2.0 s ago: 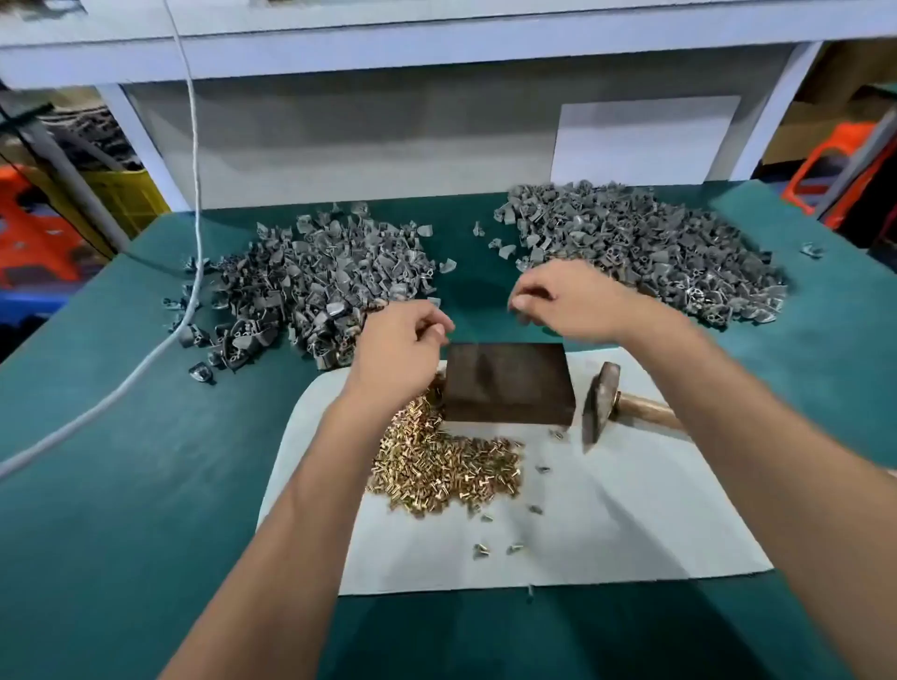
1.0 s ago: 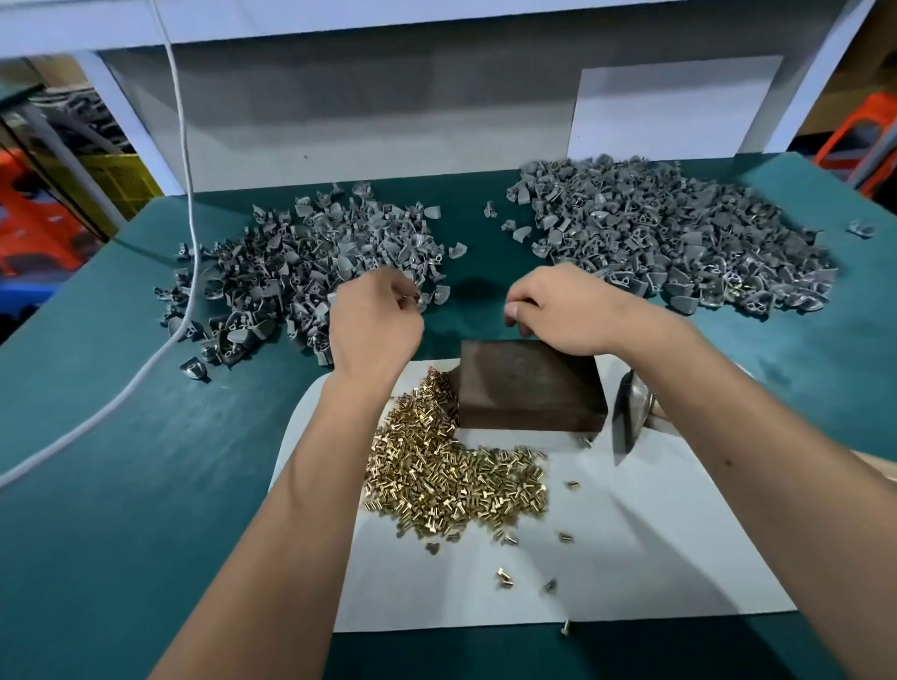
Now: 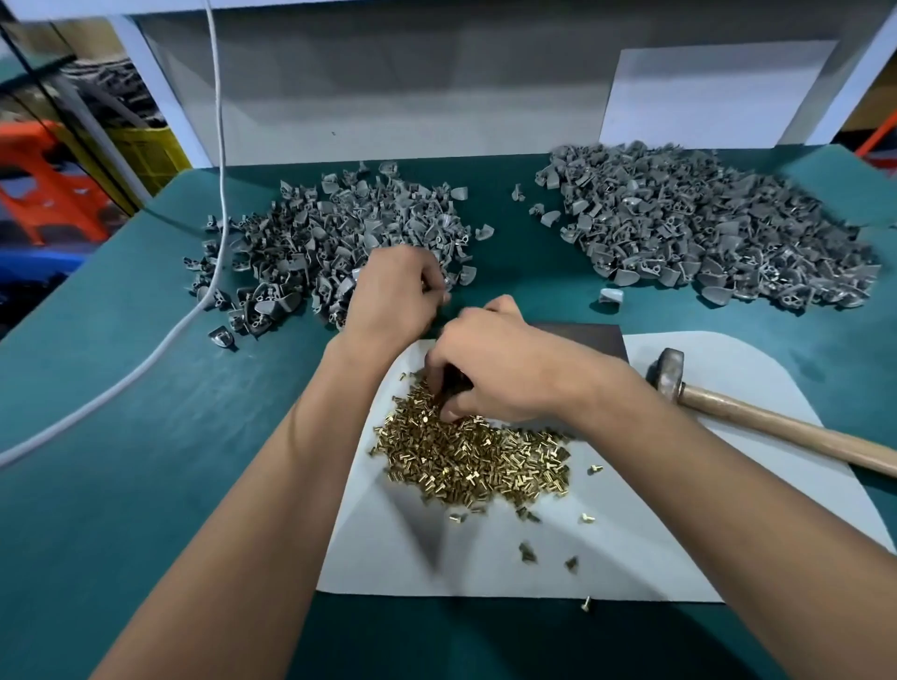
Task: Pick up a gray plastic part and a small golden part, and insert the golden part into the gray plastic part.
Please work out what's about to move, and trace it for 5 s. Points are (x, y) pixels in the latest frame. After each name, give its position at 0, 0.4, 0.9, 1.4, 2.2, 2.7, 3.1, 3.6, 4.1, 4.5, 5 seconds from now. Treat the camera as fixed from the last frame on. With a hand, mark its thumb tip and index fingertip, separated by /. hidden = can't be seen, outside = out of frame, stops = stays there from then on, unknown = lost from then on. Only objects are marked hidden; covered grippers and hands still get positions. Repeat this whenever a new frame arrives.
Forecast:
gray plastic part: hidden (476, 279) (527, 275) (529, 287) (540, 303) (550, 318) (554, 316) (561, 321) (551, 308) (549, 308) (567, 307)
small golden rivet: (586, 604) (586, 604) (587, 605) (566, 304) (579, 314) (560, 323) (563, 318) (562, 315) (561, 311) (557, 313) (574, 308)
left hand: (435, 297)/(436, 297) (479, 269)/(472, 271) (523, 278)/(534, 270) (519, 278)/(525, 268) (534, 295)/(538, 278) (537, 316)/(547, 283) (545, 318)/(549, 281) (556, 327)/(550, 290) (540, 311)/(542, 282) (534, 306)/(548, 290) (559, 319)/(559, 299)
right hand: (436, 412)/(433, 391) (553, 579)/(542, 563) (586, 604)/(583, 596) (575, 307)/(574, 312) (587, 310)/(585, 310) (567, 318)/(567, 318) (569, 315)/(563, 317) (575, 316)/(569, 318) (578, 314)/(568, 311) (574, 309)/(572, 307) (585, 308)/(579, 310)

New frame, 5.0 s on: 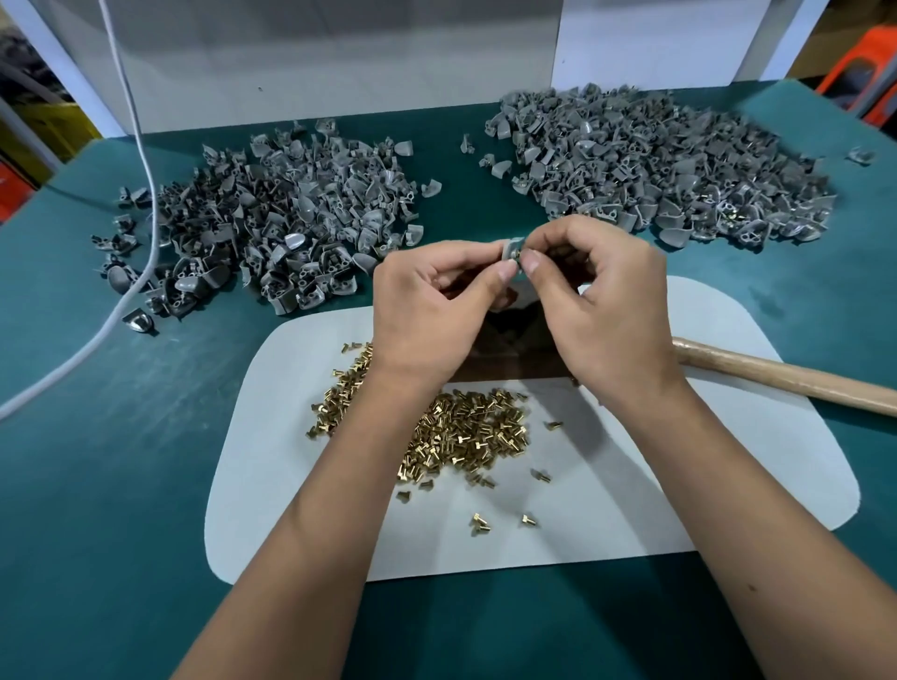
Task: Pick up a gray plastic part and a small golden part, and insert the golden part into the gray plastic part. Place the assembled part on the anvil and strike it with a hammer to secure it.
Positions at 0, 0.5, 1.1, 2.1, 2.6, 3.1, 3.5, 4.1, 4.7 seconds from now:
wooden-handled hammer: (743, 367) (743, 367) (743, 367) (668, 255) (590, 180) (550, 253) (576, 213) (585, 198) (574, 237)
gray plastic part: (513, 255) (516, 264) (515, 276) (526, 304) (523, 301) stops
small golden rivet: (520, 255) hidden hidden (514, 297) stops
left hand: (506, 270)/(504, 247) (509, 279)/(511, 266) (516, 295)/(511, 278) (512, 307)/(501, 295) (504, 308)/(501, 308) stops
right hand: (532, 254)/(525, 257) (533, 260)/(527, 263) (527, 268)/(519, 273) (655, 253)/(660, 285) (583, 192)/(582, 209) (549, 250)/(561, 254) (576, 214)/(584, 222) (586, 202)/(590, 207) (581, 233)/(592, 244)

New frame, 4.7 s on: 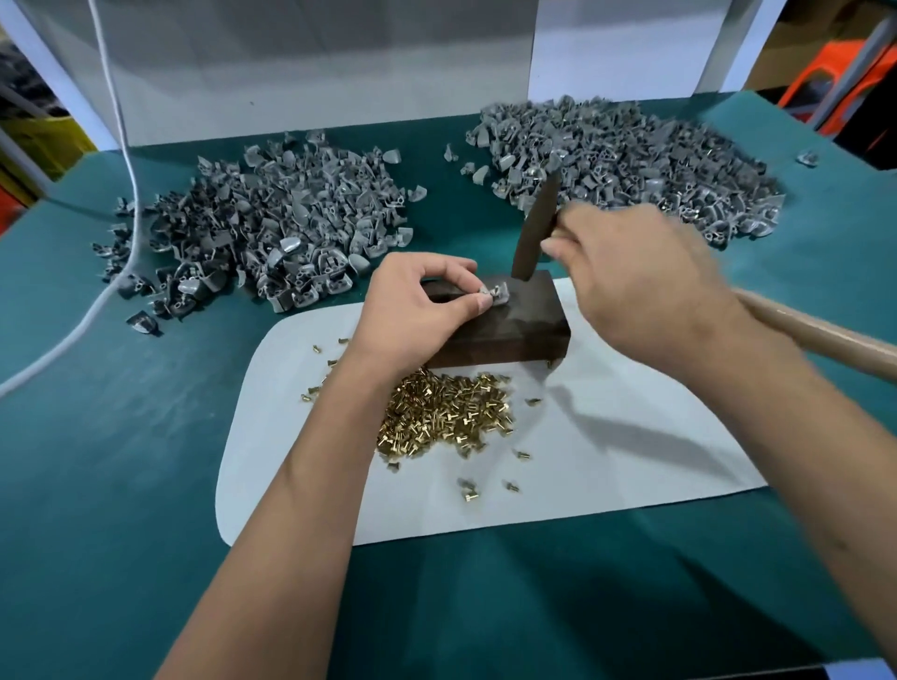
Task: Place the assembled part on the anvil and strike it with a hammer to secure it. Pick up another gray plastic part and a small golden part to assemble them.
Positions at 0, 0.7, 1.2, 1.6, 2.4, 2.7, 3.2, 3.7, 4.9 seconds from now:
wooden-handled hammer: (541, 229) (764, 322) (694, 326) stops
gray plastic part: (498, 293) (509, 299) (493, 268) (534, 230) (526, 240) hidden hidden hidden hidden
gray plastic part: hidden hidden hidden hidden (345, 268) (436, 245) (461, 263) (444, 268) (478, 253)
left hand: (486, 302)/(484, 297) (488, 298)/(493, 303) (465, 263)/(469, 275) (332, 284)/(347, 270) (347, 275)/(346, 257) (435, 255)/(429, 240) (457, 249)/(463, 235) (440, 253)/(447, 237) (479, 275)/(478, 230)
right hand: (551, 228)/(562, 238) (590, 287)/(574, 286) (482, 275)/(500, 274) (521, 217)/(546, 227) (380, 376)/(365, 368) (481, 332)/(473, 327) (540, 364)/(535, 367) (513, 334)/(524, 345) (500, 248)/(491, 239)

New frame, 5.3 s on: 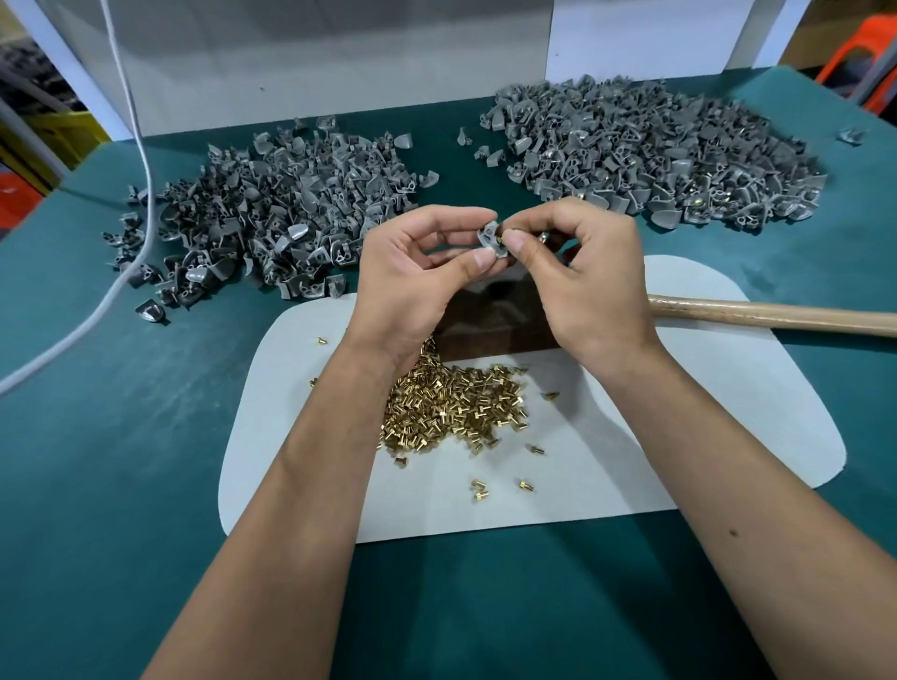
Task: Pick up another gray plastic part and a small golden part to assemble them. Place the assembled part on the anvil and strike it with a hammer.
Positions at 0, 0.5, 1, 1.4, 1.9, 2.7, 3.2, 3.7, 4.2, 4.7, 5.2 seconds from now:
wooden-handled hammer: (729, 313) (729, 313) (729, 313) (729, 313) (729, 313) (729, 313) (729, 313) (828, 319) (627, 205) (530, 226) (554, 163)
gray plastic part: (492, 238) (497, 251) (497, 249) (494, 246) (503, 243) (507, 249) (510, 245) (505, 282) stops
small golden rivet: (500, 236) (501, 240) (501, 245) (501, 249) (508, 241) (509, 247) (521, 245) (509, 263) (499, 279) stops
left hand: (492, 264)/(487, 227) (498, 276)/(493, 235) (496, 274)/(494, 234) (487, 264)/(489, 232) (501, 260)/(494, 240) (498, 265)/(500, 249) (522, 268)/(511, 234) (495, 276)/(494, 271) (484, 295)/(480, 286) stops
right hand: (512, 233)/(503, 226) (515, 244)/(508, 240) (519, 246)/(510, 240) (516, 236)/(514, 236) (524, 235)/(524, 238) (528, 242)/(523, 244) (542, 227)/(538, 245) (615, 305)/(609, 301) (610, 220)/(606, 217) (526, 242)/(546, 261) (546, 194)/(553, 205)

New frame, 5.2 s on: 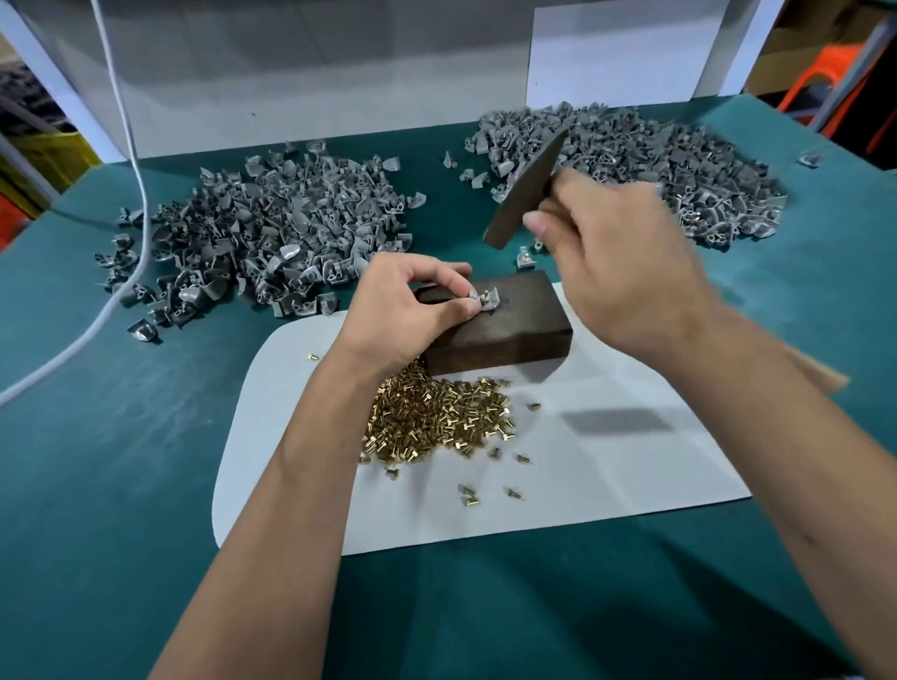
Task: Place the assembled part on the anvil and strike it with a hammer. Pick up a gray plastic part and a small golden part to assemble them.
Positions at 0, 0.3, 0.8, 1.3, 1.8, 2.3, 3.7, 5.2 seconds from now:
wooden-handled hammer: (530, 192) (532, 173) (503, 242) (518, 250) (767, 289) (750, 303) (704, 320) (704, 320)
gray plastic part: (488, 299) (487, 299) (488, 301) (485, 304) (491, 296) (507, 298) (523, 260) (578, 253)
left hand: (472, 310)/(468, 302) (472, 310)/(466, 300) (469, 311)/(467, 303) (472, 313)/(469, 304) (470, 300)/(475, 304) (484, 303)/(489, 307) (345, 307)/(355, 286) (349, 271)/(356, 267)
right hand: (525, 217)/(532, 227) (520, 206)/(524, 208) (503, 235)/(516, 245) (507, 257)/(523, 272) (609, 302)/(586, 290) (605, 321)/(577, 306) (520, 265)/(525, 258) (447, 471)/(445, 476)

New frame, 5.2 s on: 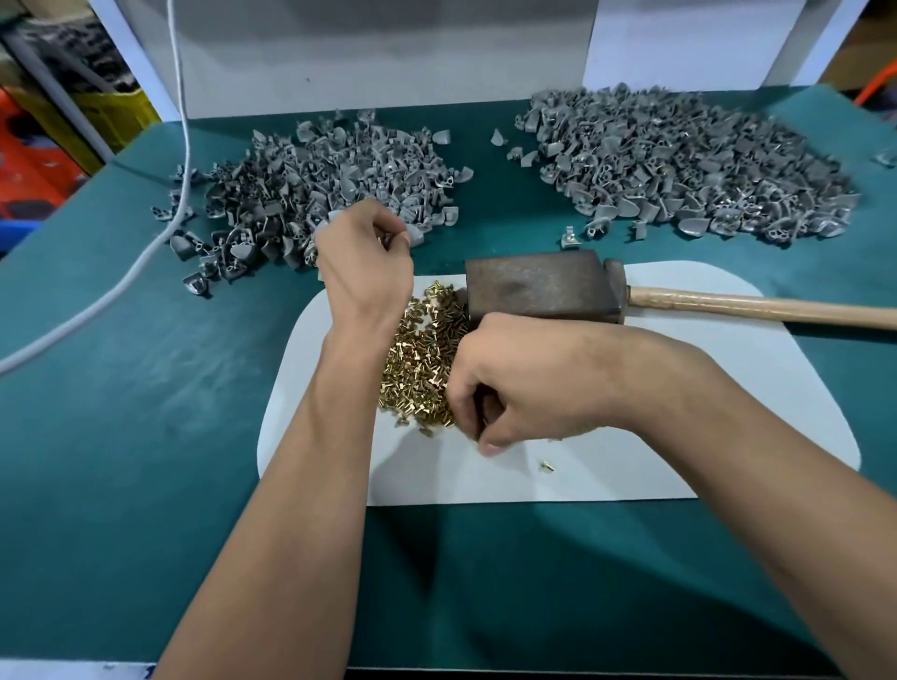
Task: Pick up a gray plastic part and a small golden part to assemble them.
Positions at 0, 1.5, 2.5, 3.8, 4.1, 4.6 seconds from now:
gray plastic part: (411, 236) (539, 238) (548, 257) (527, 244) (530, 248) (534, 253)
small golden rivet: hidden (550, 243) (556, 259) (538, 253) (538, 256) (540, 262)
left hand: (397, 237)/(404, 233) (530, 247)/(531, 228) (540, 265)/(547, 243) (524, 267)/(517, 234) (525, 269)/(523, 233) (531, 274)/(527, 236)
right hand: (483, 437)/(481, 442) (559, 245)/(547, 229) (566, 252)/(586, 223) (552, 238)/(544, 237) (551, 243)/(544, 239) (550, 247)/(543, 245)

